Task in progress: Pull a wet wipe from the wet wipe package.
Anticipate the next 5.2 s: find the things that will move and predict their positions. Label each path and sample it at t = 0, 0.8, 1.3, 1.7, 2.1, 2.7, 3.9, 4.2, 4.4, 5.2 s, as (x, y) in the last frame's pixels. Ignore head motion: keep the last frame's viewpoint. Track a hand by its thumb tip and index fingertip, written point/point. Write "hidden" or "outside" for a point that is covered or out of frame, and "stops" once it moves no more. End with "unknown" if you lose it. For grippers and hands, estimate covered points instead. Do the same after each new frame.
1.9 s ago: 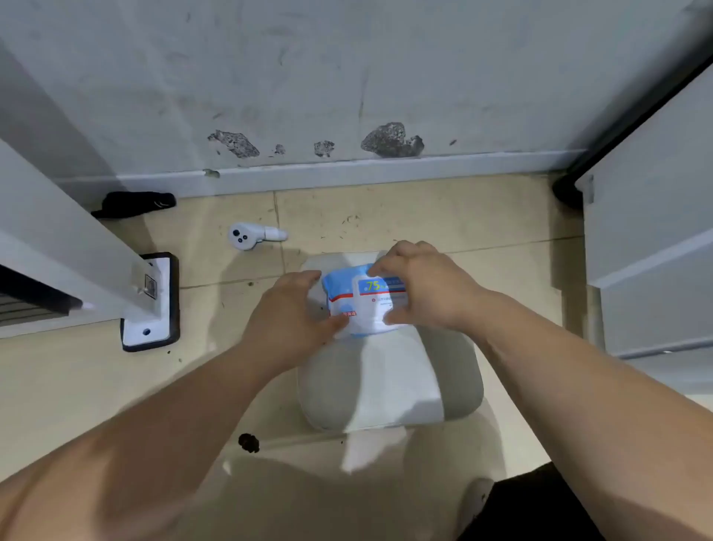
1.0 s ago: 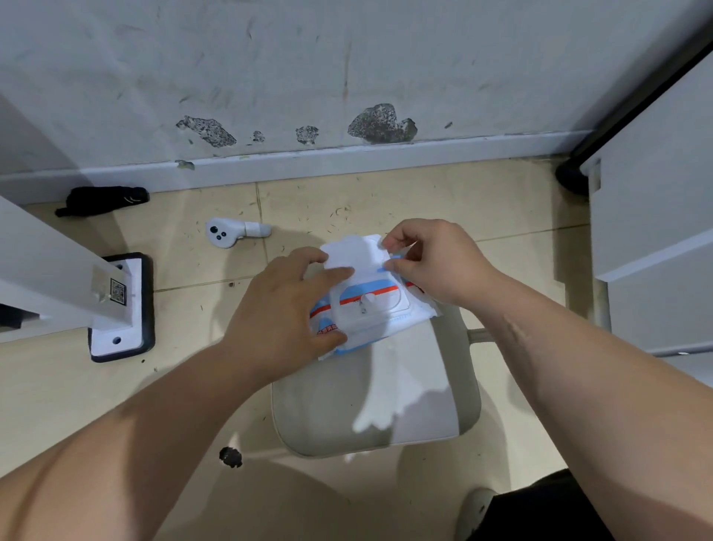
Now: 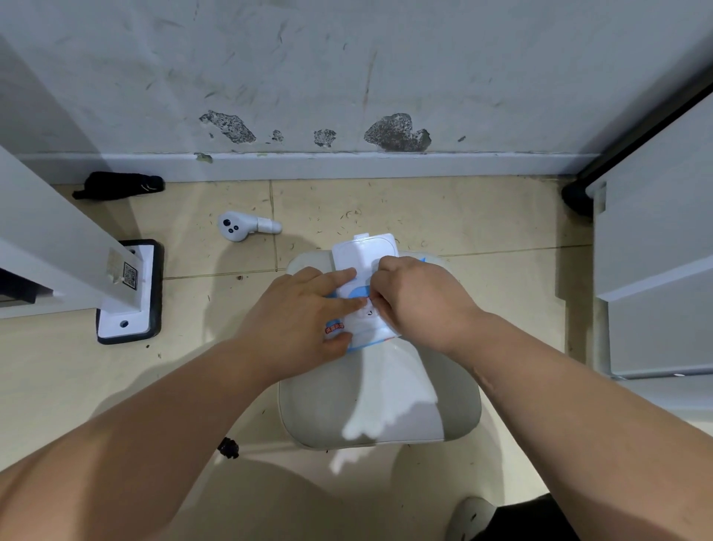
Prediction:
blue and white wet wipe package: (369, 316) (376, 313) (378, 313) (381, 305) (388, 312) (397, 311) (388, 331) (392, 320) (392, 315) (360, 324)
white wet wipe: hidden hidden (390, 290) (423, 224) (432, 282) (432, 294) (459, 268) (434, 276) (414, 247) hidden
left hand: (344, 336)/(357, 313) (341, 335)/(358, 308) (343, 334)/(358, 306) (348, 321)/(347, 296) (369, 319)/(359, 307) (356, 297)/(348, 307) (368, 262)/(379, 277) (373, 346)/(372, 333) (372, 345)/(374, 340) unknown
right hand: (378, 293)/(389, 300) (379, 306)/(380, 291) (397, 274)/(404, 287) (441, 217)/(444, 227) (440, 244)/(441, 259) (437, 257)/(438, 271) (477, 244)/(470, 248) (435, 241)/(434, 248) (419, 227)/(426, 232) unknown

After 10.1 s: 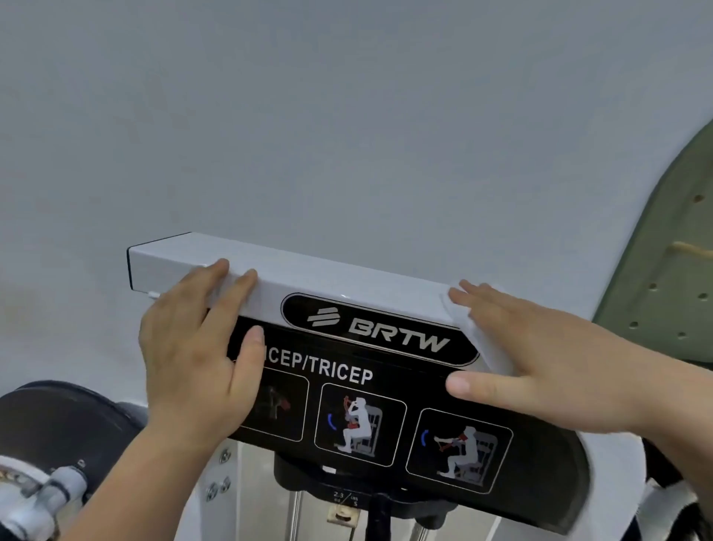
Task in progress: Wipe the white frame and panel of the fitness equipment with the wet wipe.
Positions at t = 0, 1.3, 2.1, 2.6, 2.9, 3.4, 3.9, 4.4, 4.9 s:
white wet wipe: (479, 329) (214, 290) (237, 288) (259, 319) (178, 300) (196, 283) (215, 300) (284, 317) (335, 342)
left hand: (251, 323)/(243, 276) (201, 360)/(171, 296) (203, 365)/(161, 293) (201, 441)/(181, 374) (188, 448)/(175, 379) (199, 486)/(170, 422) (195, 487)/(167, 421) (215, 475)/(193, 408) (258, 456)/(243, 386)
right hand: (455, 388)/(435, 283) (173, 372)/(199, 244) (203, 387)/(217, 245) (273, 416)/(235, 297) (178, 409)/(149, 289) (176, 395)/(146, 284) (192, 408)/(169, 306) (264, 409)/(245, 315) (325, 429)/(301, 341)

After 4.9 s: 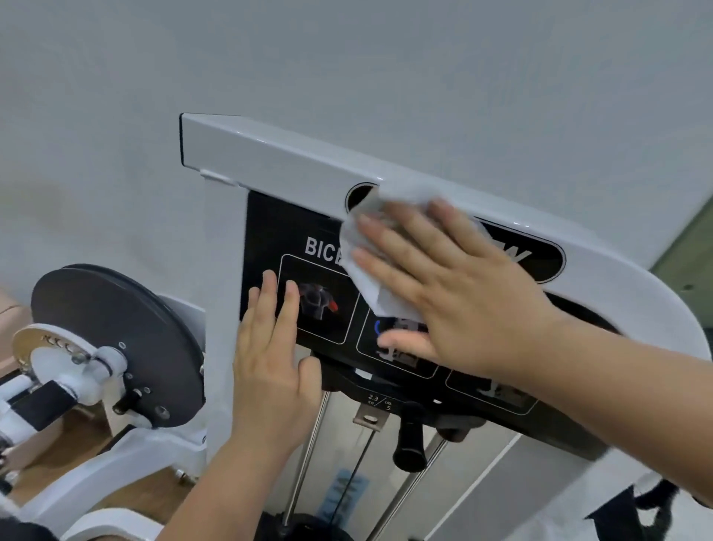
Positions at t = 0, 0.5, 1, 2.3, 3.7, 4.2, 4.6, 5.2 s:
white wet wipe: (396, 245) (466, 273) (563, 297) (641, 376) (662, 437) (631, 473) outside outside
left hand: (299, 352)/(289, 285) (381, 341)/(361, 257) (482, 387)/(425, 307) (558, 420)/(526, 322) (689, 394)/(672, 297) (674, 395)/(673, 296) (617, 390)/(659, 294) (697, 472)/(693, 388)
right hand: (375, 331)/(359, 241) (458, 356)/(445, 253) (560, 400)/(542, 289) (615, 474)/(643, 357) (668, 494)/(641, 409) outside/(612, 446) (708, 456)/(687, 349) outside/(683, 394)

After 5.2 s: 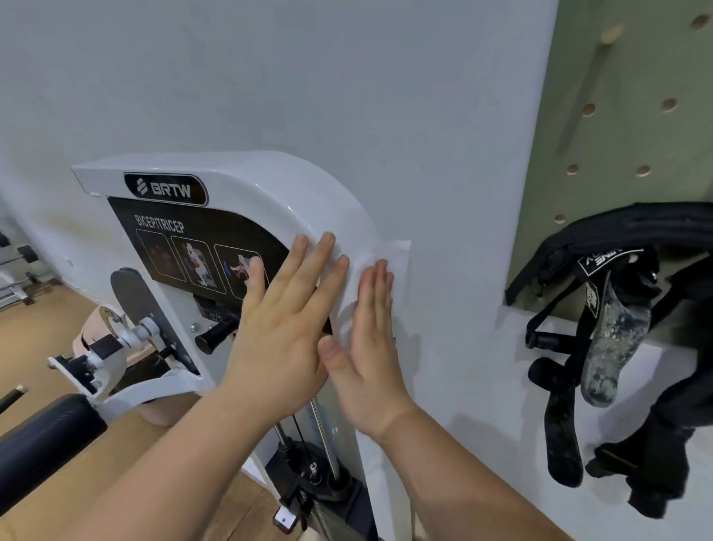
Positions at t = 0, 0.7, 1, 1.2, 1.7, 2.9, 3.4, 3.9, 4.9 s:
white wet wipe: (379, 273) (393, 380) (400, 331) (394, 393) (382, 371) (346, 371) (360, 398) (364, 426) (356, 417)
left hand: (333, 323)/(340, 257) (313, 373)/(350, 311) (322, 373)/(344, 311) (314, 375)/(344, 310) (314, 371)/(344, 312) (314, 445)/(328, 387) (337, 471)/(338, 407) (356, 488)/(351, 432) (390, 497)/(363, 442)
right hand: (321, 331)/(372, 267) (343, 417)/(393, 369) (368, 361)/(393, 314) (349, 423)/(389, 380) (328, 428)/(382, 359) (365, 412)/(337, 359) (384, 452)/(348, 403) (384, 468)/(356, 421) (335, 440)/(370, 395)

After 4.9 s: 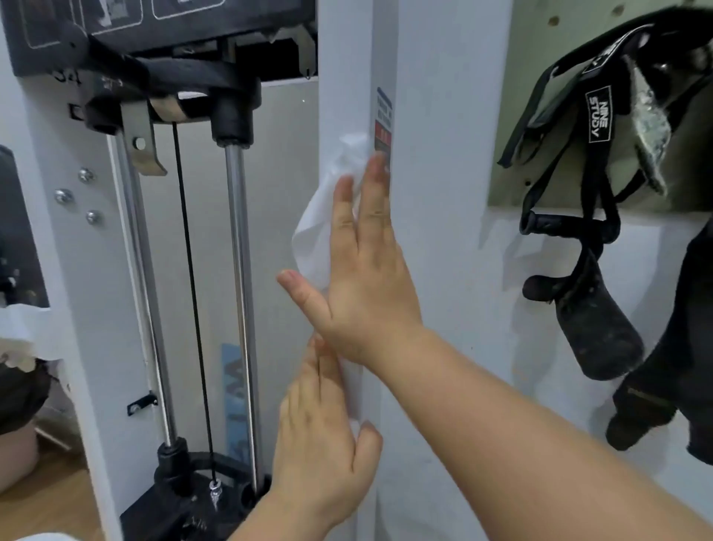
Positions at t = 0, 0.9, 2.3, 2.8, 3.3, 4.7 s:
white wet wipe: (329, 218) (388, 343) outside outside outside (339, 352)
left hand: (369, 419)/(324, 334) (341, 408)/(333, 317) outside outside outside (332, 511)/(330, 419)
right hand: (289, 263)/(355, 179) (359, 346)/(380, 299) outside outside outside (312, 400)/(342, 299)

